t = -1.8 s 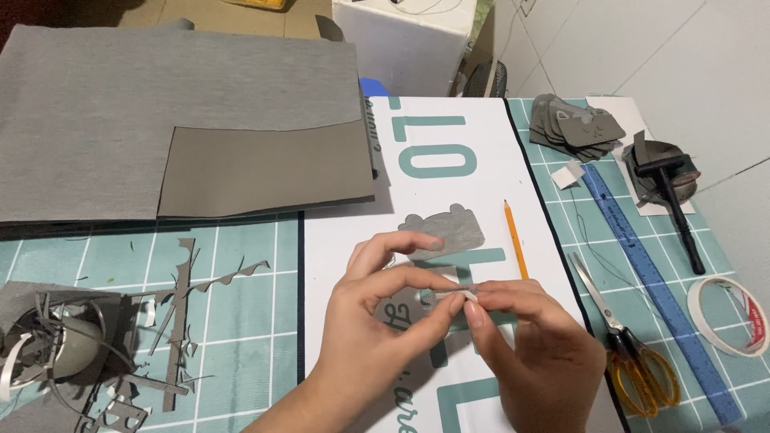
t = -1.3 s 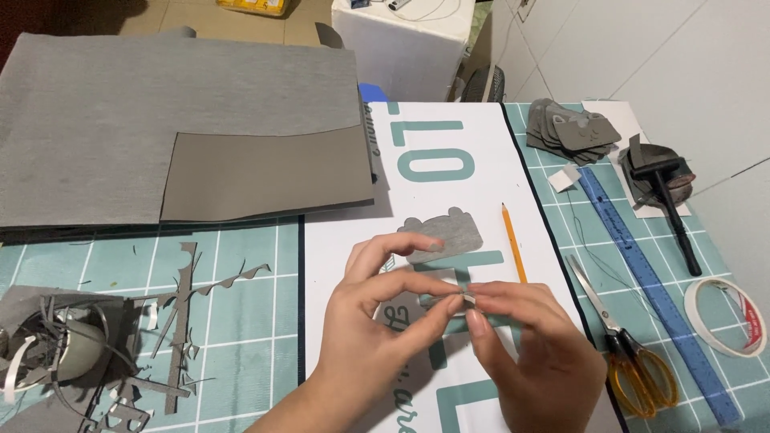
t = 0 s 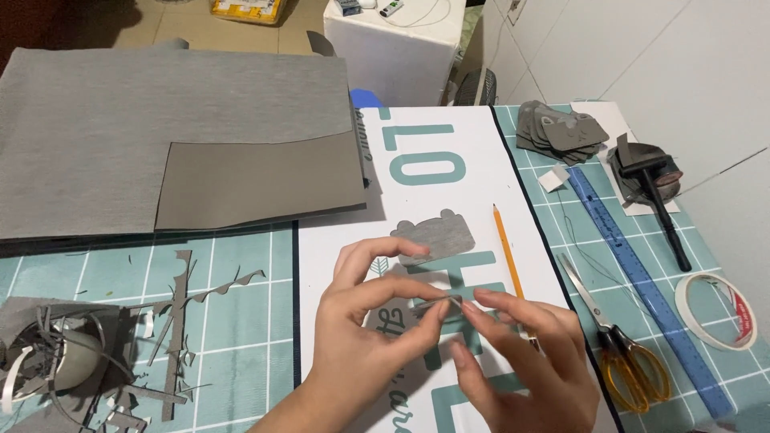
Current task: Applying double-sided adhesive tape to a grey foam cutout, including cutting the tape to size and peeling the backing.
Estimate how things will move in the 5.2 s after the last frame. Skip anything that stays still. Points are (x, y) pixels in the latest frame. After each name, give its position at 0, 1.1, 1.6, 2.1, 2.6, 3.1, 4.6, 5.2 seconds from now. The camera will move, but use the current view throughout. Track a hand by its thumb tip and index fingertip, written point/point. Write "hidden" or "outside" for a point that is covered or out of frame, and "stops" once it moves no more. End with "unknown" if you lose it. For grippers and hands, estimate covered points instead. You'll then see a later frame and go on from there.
grey scalloped foam cutout: (443, 309) (447, 285) (445, 285) (443, 300) (442, 312) (445, 315) (444, 303) (468, 368)
orange-handled scissors: (608, 333) (613, 335) (648, 347) (525, 353) (525, 348) (523, 352) (542, 351) (604, 249)
small white tape strip: (456, 302) (447, 276) (449, 276) (442, 278) (442, 283) (444, 282) (436, 280) (455, 312)
left hand: (446, 305)/(442, 301) (436, 288)/(440, 280) (436, 288)/(440, 282) (431, 287)/(435, 285) (433, 289)/(435, 293) (434, 289)/(441, 288) (418, 283)/(449, 275) (444, 303)/(477, 308)
right hand: (453, 335)/(466, 310) (612, 399)/(644, 370) (671, 377)/(681, 385) (528, 410)/(541, 395) (533, 417)/(553, 376) (534, 426)/(556, 379) (538, 397)/(545, 383) (510, 306)/(533, 304)

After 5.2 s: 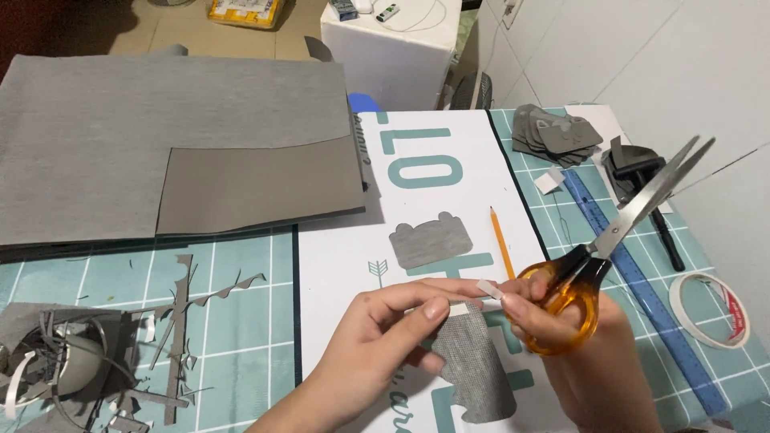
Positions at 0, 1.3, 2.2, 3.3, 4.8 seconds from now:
grey scalloped foam cutout: (472, 363) (478, 276) (464, 274) (462, 269) (420, 254)
orange-handled scissors: (602, 247) (649, 344) (580, 274) (623, 263) (530, 352)
small white tape strip: (458, 309) (479, 214) (446, 225) (434, 228) (386, 224)
small white tape strip: (490, 289) (533, 237) (468, 333) (480, 317) (456, 288)
left hand: (448, 301)/(480, 305) (453, 317)/(428, 255) (454, 309)/(457, 306) (458, 323)/(451, 292) (443, 303)/(420, 305)
right hand: (511, 304)/(533, 302) (502, 313)/(559, 291) (483, 341)/(513, 333) (520, 310)/(541, 308) (506, 383)/(567, 398)

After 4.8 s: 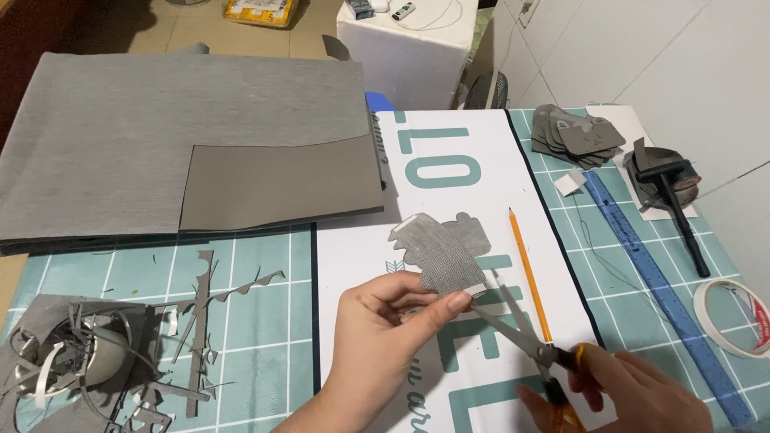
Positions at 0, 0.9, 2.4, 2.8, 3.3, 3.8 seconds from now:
grey scalloped foam cutout: (439, 255) (435, 252) (480, 280) (481, 289) (370, 279) (366, 282)
orange-handled scissors: (546, 356) (541, 359) (572, 276) (545, 314) (508, 349) (520, 374)
small white tape strip: (404, 224) (399, 219) (468, 235) (480, 238) (397, 256) (398, 261)
small white tape strip: (475, 290) (478, 291) (480, 325) (476, 347) (395, 323) (330, 304)
left hand: (461, 304)/(437, 306) (462, 306)/(440, 305) (489, 346)/(461, 319) (471, 313)/(465, 299) (349, 258)/(348, 266) (463, 337)/(467, 331)
right hand: (521, 387)/(584, 403) (526, 390)/(563, 402) (500, 318)/(510, 361) (497, 345)/(500, 364) (542, 394)/(528, 376) outside/(562, 403)

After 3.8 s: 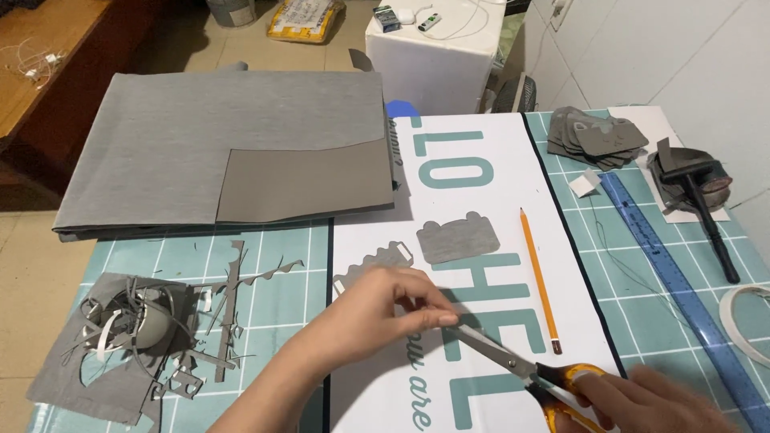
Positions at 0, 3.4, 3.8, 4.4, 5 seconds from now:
grey scalloped foam cutout: (373, 265) (373, 265) (373, 265) (388, 264) (391, 268)
orange-handled scissors: (527, 372) hidden (631, 335) (620, 320) hidden
left hand: (455, 322)/(462, 318) (89, 356)/(97, 341) (147, 358)/(154, 370) (404, 287)/(378, 251) (385, 288)/(385, 261)

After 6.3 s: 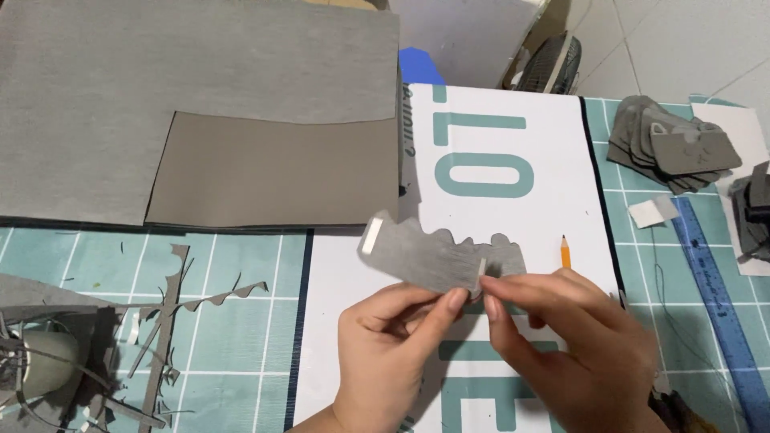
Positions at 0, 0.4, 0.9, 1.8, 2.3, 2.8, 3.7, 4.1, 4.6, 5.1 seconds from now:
grey scalloped foam cutout: (421, 256) (423, 272) (419, 272) (428, 272) (435, 261) (477, 258) (462, 261) (488, 300) (514, 363) (515, 373)
small white tape strip: (480, 274) (480, 273) (475, 278) (490, 281) (530, 264) hidden hidden hidden hidden hidden
small white tape strip: (372, 235) (377, 260) (377, 257) (382, 255) (384, 235) (427, 234) (428, 234) (465, 274) (528, 331) (529, 358)
left hand: (461, 301)/(459, 310) (465, 312)/(464, 311) (463, 312)/(451, 337) (469, 313)/(444, 343) (463, 303)/(462, 304) (477, 317)/(473, 307) (481, 303)/(468, 303) (506, 354)/(498, 364) (496, 332)/(504, 332) (501, 355)/(512, 348)
right hand: (493, 296)/(488, 285) (488, 296)/(490, 289) (487, 300)/(487, 293) (493, 297)/(503, 296) (554, 263)/(543, 264) (275, 304)/(277, 314) (156, 392)/(98, 377) (514, 287)/(509, 312) (529, 336)/(537, 320) (527, 355)/(535, 342)

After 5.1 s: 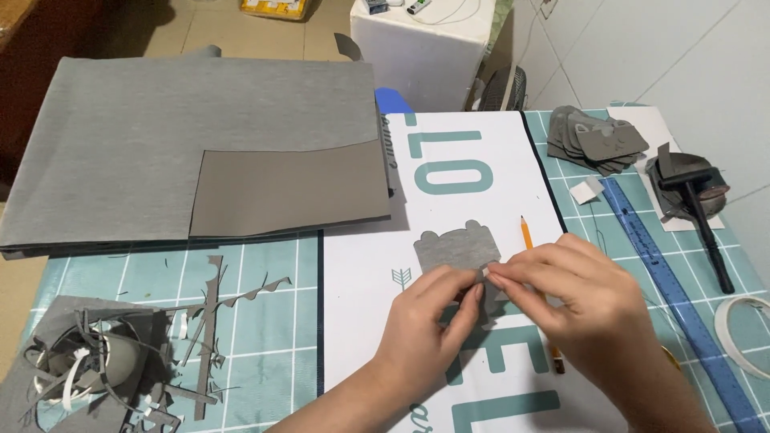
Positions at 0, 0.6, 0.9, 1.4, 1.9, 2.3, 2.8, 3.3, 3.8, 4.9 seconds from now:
grey scalloped foam cutout: (487, 298) (497, 304) (499, 311) (497, 316) (493, 316) (482, 299) (470, 281) (434, 224) (472, 223) (469, 239)
small white tape strip: (487, 269) (500, 288) (500, 291) (497, 292) (515, 283) hidden hidden hidden hidden hidden
left hand: (477, 291)/(484, 286) (488, 308)/(496, 300) (488, 306)/(499, 303) (490, 307)/(500, 304) (487, 303)/(496, 296) (459, 268)/(459, 263) (448, 261)/(451, 255) (441, 258)/(450, 247) (433, 261)/(458, 254) (425, 250)/(422, 249)
right hand: (494, 285)/(497, 274) (506, 291)/(516, 295) (509, 299)/(513, 297) (509, 299)/(508, 300) (520, 274)/(529, 284) (360, 281)/(319, 250) (63, 362)/(52, 399) (570, 237)/(571, 238) (521, 269)/(514, 256) (512, 221)/(506, 218)

